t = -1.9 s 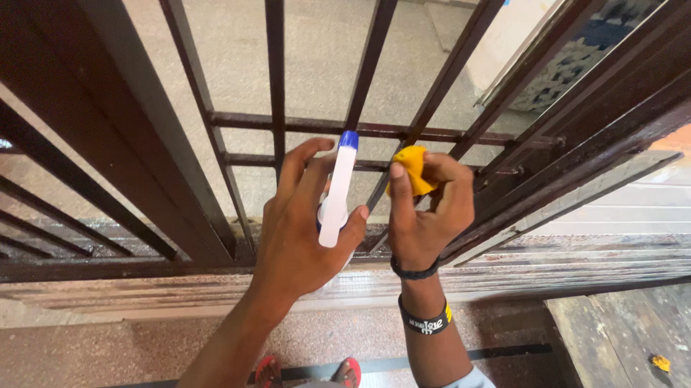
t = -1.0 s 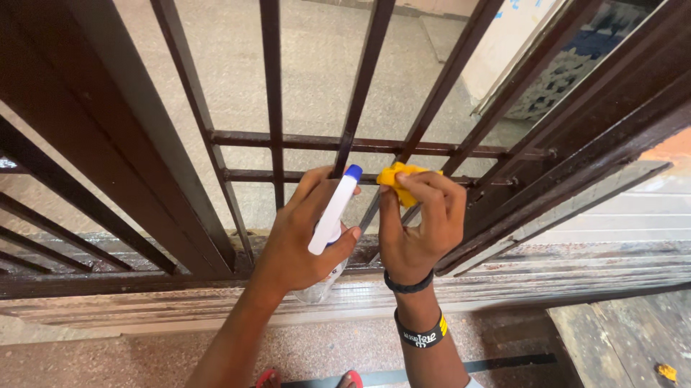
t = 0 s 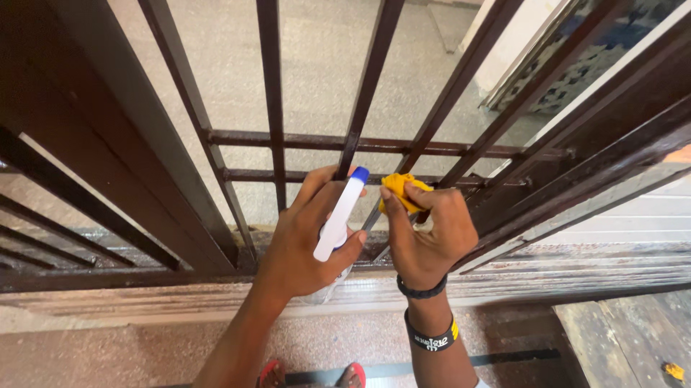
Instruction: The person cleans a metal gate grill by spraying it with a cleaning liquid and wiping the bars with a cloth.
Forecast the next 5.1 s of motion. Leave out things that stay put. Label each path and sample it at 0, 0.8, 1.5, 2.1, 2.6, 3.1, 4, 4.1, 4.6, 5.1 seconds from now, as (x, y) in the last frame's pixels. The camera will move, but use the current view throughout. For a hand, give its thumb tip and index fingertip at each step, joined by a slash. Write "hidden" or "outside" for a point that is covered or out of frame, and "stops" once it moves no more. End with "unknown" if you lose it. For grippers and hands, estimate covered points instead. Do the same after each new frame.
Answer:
clear spray bottle with white and blue trigger head: (334, 234) (334, 237) (334, 238) (334, 239) (336, 241) (345, 218) (335, 207) (336, 212) (346, 181) (345, 185)
yellow cleaning cloth: (404, 191) (398, 196) (400, 197) (404, 189) (403, 197) (401, 201) (430, 164) (432, 158) (459, 125) (438, 144)
left hand: (362, 235)/(360, 191) (362, 239)/(361, 192) (362, 241)/(360, 194) (364, 241)/(361, 195) (361, 242)/(357, 195) (359, 213)/(359, 194) (346, 206)/(344, 185) (353, 202)/(347, 170) (388, 181)/(381, 111) (385, 179)/(377, 112)
right hand: (386, 187)/(408, 189) (384, 195)/(405, 199) (384, 191)/(409, 200) (390, 180)/(416, 189) (387, 197)/(413, 197) (388, 206)/(410, 208) (418, 160)/(445, 166) (418, 158)/(449, 159) (436, 121)/(477, 106) (418, 145)/(451, 126)

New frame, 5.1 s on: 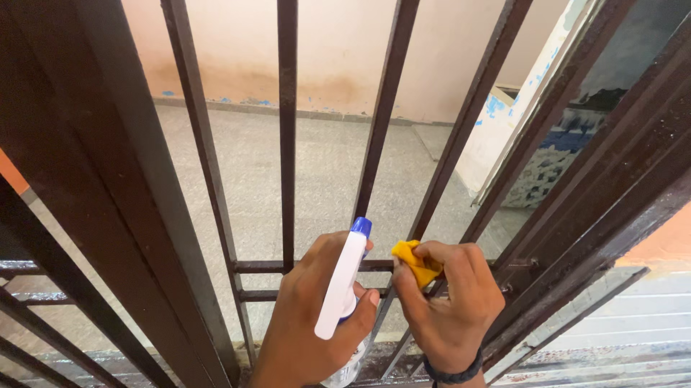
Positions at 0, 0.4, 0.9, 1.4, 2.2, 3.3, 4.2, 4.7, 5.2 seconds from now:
yellow cleaning cloth: (415, 261) (417, 259) (411, 264) (406, 271) (414, 250) (420, 267) (420, 247) (417, 254) (417, 256)
left hand: (374, 294)/(364, 242) (373, 296)/(365, 246) (372, 299)/(367, 252) (368, 300)/(364, 253) (367, 302)/(366, 254) (369, 304)/(368, 256) (368, 306)/(366, 258) (374, 312)/(368, 261) (374, 310)/(368, 258)
right hand: (399, 262)/(422, 247) (405, 258)/(425, 248) (398, 266)/(417, 261) (395, 268)/(415, 264) (400, 246)/(426, 247) (401, 260)/(427, 253) (409, 243)/(434, 231) (406, 248)/(427, 233) (401, 250)/(423, 236)

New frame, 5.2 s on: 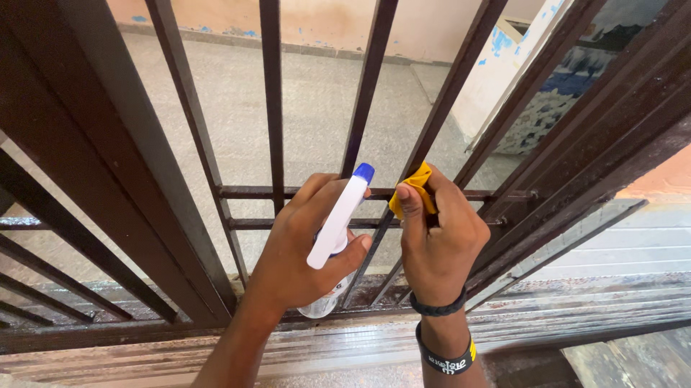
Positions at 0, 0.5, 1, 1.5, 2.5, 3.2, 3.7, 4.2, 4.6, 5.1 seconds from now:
clear spray bottle with white and blue trigger head: (333, 242) (332, 242) (329, 247) (337, 231) (337, 246) (340, 251) (339, 248) (341, 252) stops
yellow cleaning cloth: (415, 190) (416, 190) (414, 195) (415, 199) (417, 208) (425, 199) (423, 198) (410, 208) (413, 185) (424, 180)
left hand: (368, 242)/(363, 191) (369, 244)/(367, 192) (367, 244)/(361, 194) (364, 239)/(359, 200) (362, 255)/(364, 211) (380, 248)/(376, 196) (377, 249)/(375, 200) (378, 248)/(377, 200) (375, 252)/(374, 207) (373, 254)/(372, 209)
right hand: (398, 183)/(421, 170) (399, 184)/(423, 171) (400, 189)/(424, 174) (402, 197)/(423, 183) (406, 205)/(426, 191) (410, 193)/(430, 182) (407, 189)/(427, 177) (398, 203)/(420, 186) (407, 190)/(418, 176) (414, 187)/(426, 174)

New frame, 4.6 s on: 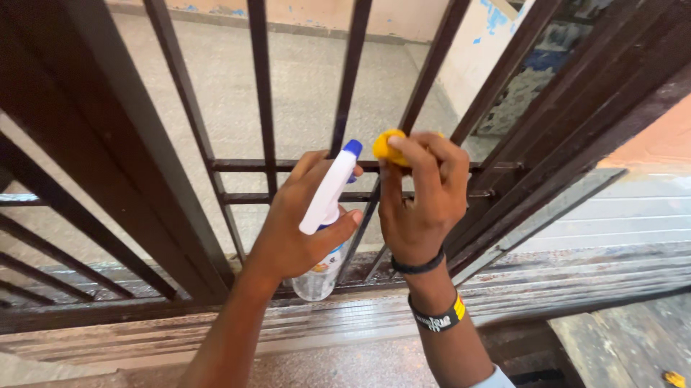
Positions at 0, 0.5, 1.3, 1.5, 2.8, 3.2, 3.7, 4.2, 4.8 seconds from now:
yellow cleaning cloth: (393, 148) (403, 143) (385, 191) (401, 152) (406, 152) (393, 174) (384, 196) (375, 205) (395, 157)
left hand: (359, 215)/(357, 172) (357, 217)/(355, 174) (354, 221)/(355, 177) (353, 220)/(354, 178) (353, 225)/(353, 179) (356, 224)/(354, 176) (354, 225)/(354, 180) (347, 226)/(350, 183) (345, 228)/(349, 185)
right hand: (388, 155)/(397, 137) (395, 151)/(405, 135) (377, 201)/(383, 186) (395, 165)/(407, 156) (398, 161)/(410, 150) (382, 188)/(391, 173) (377, 203)/(385, 190) (367, 217)/(373, 203) (389, 165)/(403, 150)

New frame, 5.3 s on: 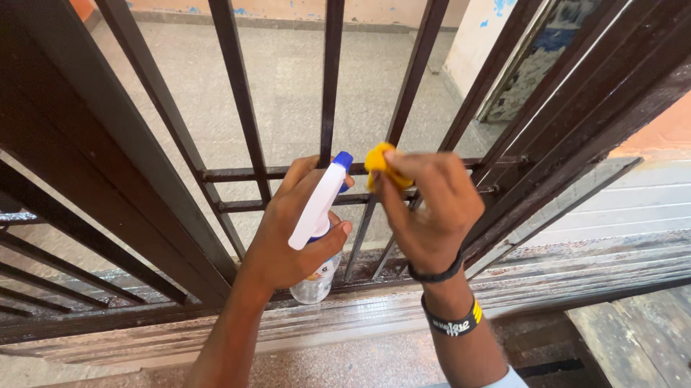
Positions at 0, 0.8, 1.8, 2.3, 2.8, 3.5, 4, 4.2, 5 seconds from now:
yellow cleaning cloth: (383, 165) (435, 166) (457, 126) (434, 177) (429, 190) (458, 187) (459, 186) (475, 170) (550, 108)
left hand: (347, 228)/(348, 183) (340, 228)/(345, 188) (336, 229)/(342, 188) (338, 228)/(344, 184) (338, 229)/(344, 187) (331, 225)/(337, 184) (331, 222)/(335, 173) (332, 223)/(336, 177) (332, 226)/(332, 185)
right hand: (380, 169)/(390, 157) (429, 165)/(439, 162) (446, 143)/(459, 142) (424, 190)/(432, 178) (423, 197)/(430, 192) (456, 188)/(465, 183) (461, 191)/(471, 186) (479, 172)/(488, 166) (555, 122)/(567, 98)

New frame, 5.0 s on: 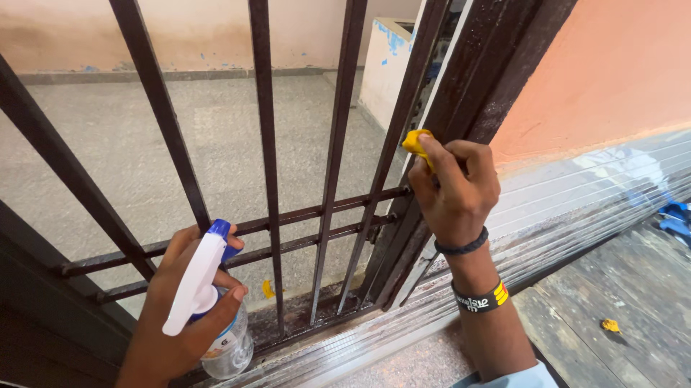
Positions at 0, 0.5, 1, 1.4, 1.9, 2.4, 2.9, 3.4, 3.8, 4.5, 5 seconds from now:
clear spray bottle with white and blue trigger head: (209, 303) (214, 303) (214, 305) (211, 305) (208, 308) (209, 307) (214, 304) (216, 303) (216, 301) (222, 299) (249, 341)
yellow cleaning cloth: (418, 145) (384, 210) (393, 194) (393, 202) (384, 221) (384, 221) (349, 234) (347, 234) (346, 239) (301, 251) (300, 244)
left hand: (242, 295)/(236, 250) (239, 297)/(231, 238) (241, 297)/(236, 240) (238, 297)/(234, 241) (236, 297)/(228, 240) (236, 298)/(228, 243) (249, 292)/(233, 232) (244, 293)/(234, 236) (244, 294)/(236, 238) (248, 292)/(242, 245) (273, 325)/(263, 279)
right hand: (426, 155)/(426, 137) (385, 212)/(387, 194) (398, 200)/(400, 182) (389, 212)/(389, 196) (391, 228)/(391, 207) (384, 231)/(386, 212) (350, 245)/(353, 224) (353, 246)/(352, 223) (339, 256)/(338, 231) (301, 273)/(292, 243) (301, 258)/(299, 238)

